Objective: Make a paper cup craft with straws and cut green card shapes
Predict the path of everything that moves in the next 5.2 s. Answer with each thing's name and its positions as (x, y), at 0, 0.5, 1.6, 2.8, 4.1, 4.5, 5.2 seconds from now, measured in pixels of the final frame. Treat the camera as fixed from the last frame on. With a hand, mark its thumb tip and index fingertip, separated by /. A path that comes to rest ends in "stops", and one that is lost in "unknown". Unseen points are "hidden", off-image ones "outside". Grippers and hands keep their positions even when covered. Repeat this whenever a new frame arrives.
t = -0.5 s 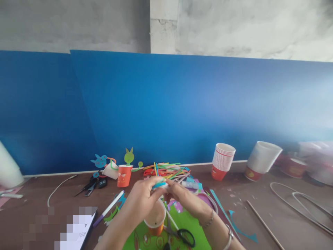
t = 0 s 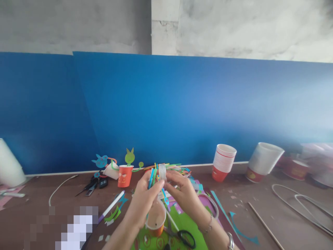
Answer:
bundle of blue and green straws: (152, 179) (162, 187) (163, 185) (162, 186) (158, 186) (152, 182) (154, 188)
roll of clear tape: (162, 172) (171, 186) (170, 187) (171, 188) (171, 188) (166, 187) (171, 184)
left hand: (165, 178)/(164, 175) (177, 192)/(174, 189) (170, 190)/(162, 196) (170, 189)/(162, 195) (166, 183)/(165, 191) (163, 180)/(162, 185) (163, 178)/(163, 187)
right hand: (162, 182)/(157, 178) (174, 174)/(167, 179) (172, 176)/(168, 180) (173, 175)/(168, 179) (175, 173)/(169, 173) (164, 188)/(163, 179) (174, 180)/(173, 186)

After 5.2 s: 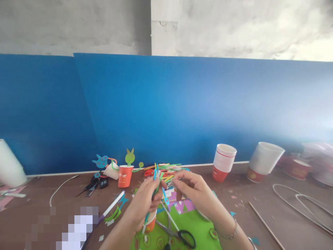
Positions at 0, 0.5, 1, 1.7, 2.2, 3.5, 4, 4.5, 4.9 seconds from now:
bundle of blue and green straws: (155, 187) (165, 185) (168, 190) (163, 181) (164, 183) (163, 184) (162, 182) stops
roll of clear tape: (171, 184) (173, 188) (178, 184) (172, 186) (171, 187) (171, 186) stops
left hand: (163, 178)/(164, 187) (174, 185)/(173, 196) (176, 191)/(174, 205) (167, 182)/(167, 192) (163, 186)/(167, 189) (163, 181)/(164, 193) (163, 182)/(165, 186) unknown
right hand: (174, 180)/(174, 186) (170, 183)/(170, 188) (174, 174)/(173, 177) (170, 179)/(170, 187) (167, 181)/(168, 190) (169, 189)/(164, 187) (171, 185)/(165, 187) (175, 186)/(167, 191) (172, 187)/(169, 194)

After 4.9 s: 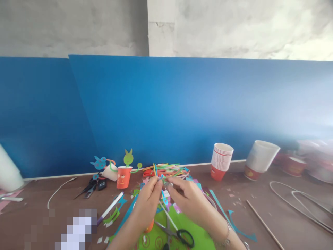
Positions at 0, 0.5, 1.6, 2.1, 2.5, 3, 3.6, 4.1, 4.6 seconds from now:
bundle of blue and green straws: (161, 181) (161, 182) (169, 205) (167, 199) (160, 193) (154, 182) (152, 183) (151, 183) (151, 197)
roll of clear tape: (169, 184) (171, 186) hidden (169, 178) (167, 183) (165, 189) (168, 193) (169, 188) (164, 188)
left hand: (163, 179)/(165, 188) (164, 181)/(163, 190) (176, 204)/(174, 213) (174, 200)/(168, 190) (171, 192)/(170, 204) (159, 179)/(160, 184) (161, 180)/(161, 183) (159, 178)/(158, 185) (160, 180)/(158, 184)
right hand: (169, 187)/(167, 194) (167, 190)/(163, 182) unknown

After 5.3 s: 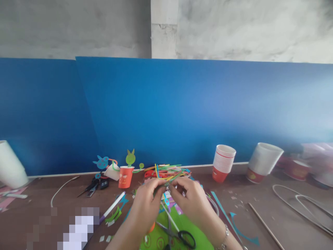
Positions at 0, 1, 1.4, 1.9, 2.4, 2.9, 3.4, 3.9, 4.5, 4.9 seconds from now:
bundle of blue and green straws: (165, 184) (160, 190) (159, 183) (160, 183) (160, 194) (161, 194) (158, 189) (155, 182) (161, 189) (163, 194)
roll of clear tape: (170, 187) (171, 189) (172, 189) (170, 190) (168, 191) (170, 186) (170, 183) (166, 188) (167, 190) (173, 176)
left hand: (164, 187)/(170, 183) (166, 186)/(168, 189) (165, 182)/(165, 191) (170, 184)/(166, 189) (172, 199)/(156, 190) (173, 200)/(161, 190) (162, 188)/(162, 180) (157, 178)/(158, 178) (166, 191)/(166, 199) unknown
right hand: (172, 187)/(173, 196) (171, 189)/(171, 196) (168, 193)/(166, 181) (167, 197)/(163, 179) (172, 187)/(163, 179) (171, 186)/(166, 172) (173, 181)/(169, 173) (167, 193)/(164, 176) (172, 194)/(164, 179) (171, 176)/(171, 166)

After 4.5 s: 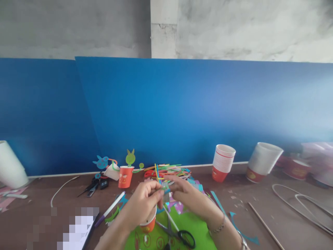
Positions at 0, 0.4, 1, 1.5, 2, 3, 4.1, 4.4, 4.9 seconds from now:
bundle of blue and green straws: (160, 189) (163, 193) (166, 200) (149, 197) (155, 187) (159, 191) (160, 190) (155, 181) (149, 209)
roll of clear tape: (167, 190) (173, 175) (168, 176) (168, 190) (168, 195) (165, 204) (167, 209) (170, 197) (170, 197)
black-handled scissors: (174, 235) (174, 235) (174, 235) (174, 235) (174, 235) (186, 228) (189, 209) (187, 205) (178, 212)
right hand: (172, 194)/(163, 178) (171, 176)/(171, 165) (170, 182)/(168, 170) (169, 192)/(165, 177) (177, 195)/(171, 188) (199, 236)/(187, 230) (197, 214)/(188, 209) (194, 210)/(189, 202) (185, 222)/(180, 204)

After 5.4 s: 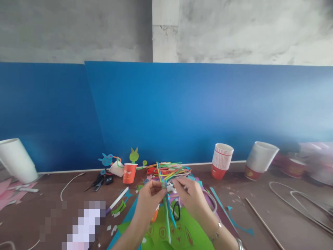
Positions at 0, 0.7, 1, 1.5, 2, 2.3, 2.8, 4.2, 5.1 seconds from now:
bundle of blue and green straws: (168, 206) (168, 204) (166, 202) (166, 202) (169, 200) (176, 208) (174, 208) (168, 195) (169, 194)
left hand: (170, 190)/(163, 188) (171, 187)/(165, 193) (166, 184)/(163, 189) (166, 184)/(164, 183) (172, 198)/(169, 195) (168, 198)/(170, 198) (170, 191)/(161, 176) (164, 185)/(162, 184) (171, 195)/(166, 186)
right hand: (174, 181)/(175, 195) (167, 184)/(173, 196) (165, 193)/(163, 191) (165, 193)/(164, 195) (171, 180)/(171, 184) (170, 186)/(171, 192) (166, 202)/(166, 204) (169, 189)/(166, 188) (169, 181)/(170, 188)

